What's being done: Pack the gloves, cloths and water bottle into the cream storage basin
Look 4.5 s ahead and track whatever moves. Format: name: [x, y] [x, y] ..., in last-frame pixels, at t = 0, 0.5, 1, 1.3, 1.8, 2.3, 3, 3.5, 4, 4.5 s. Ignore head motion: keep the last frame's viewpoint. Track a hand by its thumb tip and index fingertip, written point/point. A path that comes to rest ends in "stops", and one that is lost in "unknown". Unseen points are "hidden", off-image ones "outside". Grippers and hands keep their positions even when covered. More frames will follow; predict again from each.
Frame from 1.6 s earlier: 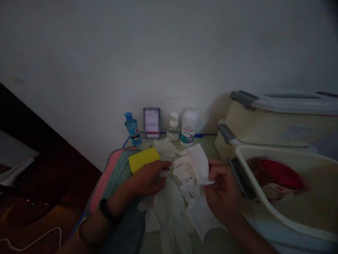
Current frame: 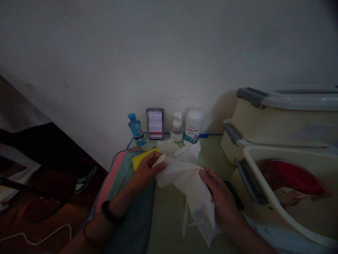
translucent latex glove: [189, 185] [181, 187] [181, 201] [184, 204] [187, 207] [189, 196] [192, 200] [192, 201] [187, 205] [188, 194]
translucent latex glove: [168, 147] [168, 147] [168, 147] [168, 147] [168, 147] [168, 147] [168, 147] [174, 153] [156, 131] [143, 134]
left hand: [167, 164]/[161, 162] [160, 155]/[157, 150] [174, 175]/[173, 172] [173, 171]/[172, 161] [177, 178]/[176, 178] [165, 157]/[166, 153] [161, 154]/[157, 143] [161, 141]/[160, 143] [165, 120]/[164, 122] [162, 110]/[165, 111]
right hand: [199, 170]/[195, 172] [190, 188]/[186, 186] [185, 188]/[183, 174] [192, 177]/[193, 183] [187, 183]/[187, 170] [200, 170]/[203, 164] [201, 171]/[203, 163] [200, 173]/[199, 161] [192, 184]/[188, 186] [193, 165]/[188, 168]

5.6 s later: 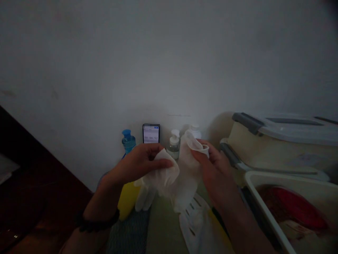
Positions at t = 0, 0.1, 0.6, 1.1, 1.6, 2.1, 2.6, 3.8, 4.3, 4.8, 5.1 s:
translucent latex glove: [187, 171] [184, 176] [200, 173] [196, 177] [193, 179] [189, 180] [188, 176] [175, 231] stops
translucent latex glove: [160, 178] [162, 180] hidden hidden hidden hidden hidden [149, 211] [148, 212] [146, 225] [146, 225]
white cotton glove: [194, 215] [194, 215] [194, 215] [194, 215] [194, 215] [194, 215] [194, 215] [183, 178] [190, 197] [185, 176] [188, 158]
white cotton glove: [206, 236] [206, 236] [206, 236] [206, 236] [206, 236] [206, 236] [206, 236] [206, 236] [213, 248] [204, 224] hidden
left hand: [173, 165]/[170, 163] [173, 167]/[170, 171] [172, 158]/[167, 150] [180, 155]/[167, 149] [181, 160]/[173, 150] [180, 154]/[170, 150] [177, 156]/[165, 149] [159, 176]/[159, 171] [157, 172]/[156, 171] [168, 187]/[176, 164] [184, 187]/[187, 175]
right hand: [190, 147]/[186, 147] [182, 151]/[178, 151] [204, 149]/[199, 147] [191, 157]/[186, 152] [191, 155]/[193, 150] [188, 155]/[187, 153] [182, 169]/[184, 158] [191, 191]/[183, 184] [192, 184]/[189, 184] [187, 163]/[186, 167] [190, 150]/[192, 158]

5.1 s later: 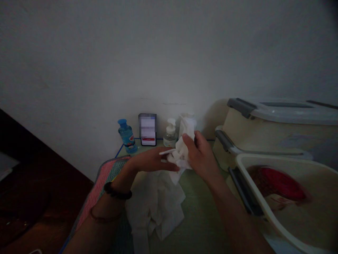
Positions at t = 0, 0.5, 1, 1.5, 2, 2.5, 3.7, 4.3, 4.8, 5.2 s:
white cotton glove: [183, 145] [181, 136] [165, 148] [170, 140] [174, 156] [182, 145] [190, 162] [180, 154] [176, 143] [171, 154]
yellow and green sponge: [215, 197] [215, 197] [179, 174] [186, 174] [197, 175] [197, 175] [197, 175] [197, 175] [197, 175] hidden
left hand: [179, 170]/[182, 160] [167, 142]/[164, 142] [160, 144]/[157, 145] [167, 139]/[164, 140] [169, 142]/[166, 149] [174, 157]/[171, 137] [155, 137]/[151, 146] [166, 146]/[164, 133] [166, 161]/[175, 152] [167, 149]/[160, 134]
right hand: [184, 136]/[186, 143] [174, 141]/[174, 134] [175, 170]/[168, 169] [160, 165]/[166, 163] [174, 147]/[173, 154] [191, 134]/[193, 143] [186, 140]/[194, 151] [180, 140]/[181, 135] [178, 145]/[170, 130] [167, 156]/[164, 135]

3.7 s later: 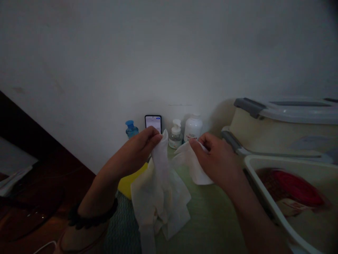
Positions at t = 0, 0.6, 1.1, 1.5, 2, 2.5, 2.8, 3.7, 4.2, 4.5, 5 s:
white cotton glove: [195, 162] [185, 155] [182, 143] [177, 154] [176, 165] [180, 171] [188, 166] [188, 181] [187, 178] [192, 174] [252, 160]
white cotton glove: [162, 157] [171, 156] [173, 152] [169, 160] [165, 168] [168, 171] [167, 160] [165, 174] [165, 173] [172, 160] [210, 147]
left hand: [161, 138]/[158, 146] [172, 146]/[170, 134] [172, 161]/[181, 152] [172, 149]/[166, 135] [162, 151]/[161, 150] [170, 151]/[164, 147] [160, 142]/[154, 141] [174, 164]/[169, 152] [174, 158]/[174, 155] [178, 167]/[178, 166] [203, 180]/[200, 175]
right hand: [191, 140]/[200, 152] [185, 140]/[187, 135] [184, 145]/[176, 130] [173, 156]/[170, 135] [176, 155]/[169, 150] [176, 153]/[181, 153] [181, 141]/[181, 149] [175, 166]/[175, 168] [175, 153]/[173, 160] [188, 151]/[186, 155] [251, 114]/[240, 126]

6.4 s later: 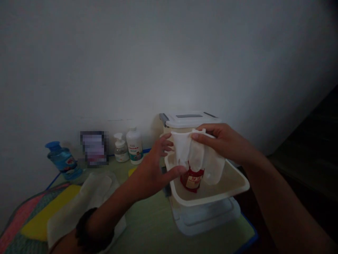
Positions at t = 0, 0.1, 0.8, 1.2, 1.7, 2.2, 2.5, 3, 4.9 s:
white cotton glove: [208, 159] [214, 161] [228, 169] [215, 159] [151, 185] stops
white cotton glove: [183, 150] [187, 153] [185, 166] [186, 170] [89, 188] stops
cream storage basin: [206, 182] [206, 182] [206, 182] [206, 182] [204, 181] [165, 197] [127, 195] [129, 198] [133, 199]
left hand: [179, 165]/[171, 139] [185, 155]/[179, 143] [181, 162]/[181, 161] [176, 168]/[177, 160] [174, 170]/[169, 164] [119, 184]/[127, 172] [82, 186]/[95, 171] [94, 185]/[102, 170] [93, 177]/[105, 166]
right hand: [193, 136]/[193, 144] [197, 137]/[196, 145] [216, 143]/[218, 150] [212, 152]/[211, 152] [221, 160]/[221, 162] [197, 170]/[190, 168] [172, 171]/[165, 170] [184, 178]/[184, 181] unknown

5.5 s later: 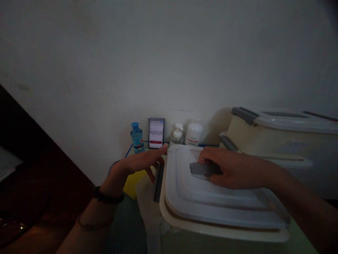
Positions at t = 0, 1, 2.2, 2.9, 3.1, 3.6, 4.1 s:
cream storage basin: [219, 215] [212, 211] [217, 216] [215, 213] [212, 213] [204, 211] [205, 214]
white lid with grey handle: [219, 185] [229, 181] [221, 193] [223, 189] [222, 188] [218, 189] [219, 191]
left hand: [169, 147]/[175, 162] [164, 145]/[173, 155] [174, 159]/[173, 166] [173, 156]/[176, 160] [172, 156]/[174, 159] [169, 155]/[171, 158] [171, 153]/[172, 159]
right hand: [215, 175]/[207, 173] [226, 167]/[214, 156] [216, 187]/[190, 174] [252, 169]/[237, 155] [250, 173]/[234, 160] [253, 175]/[242, 170] [256, 180]/[241, 173]

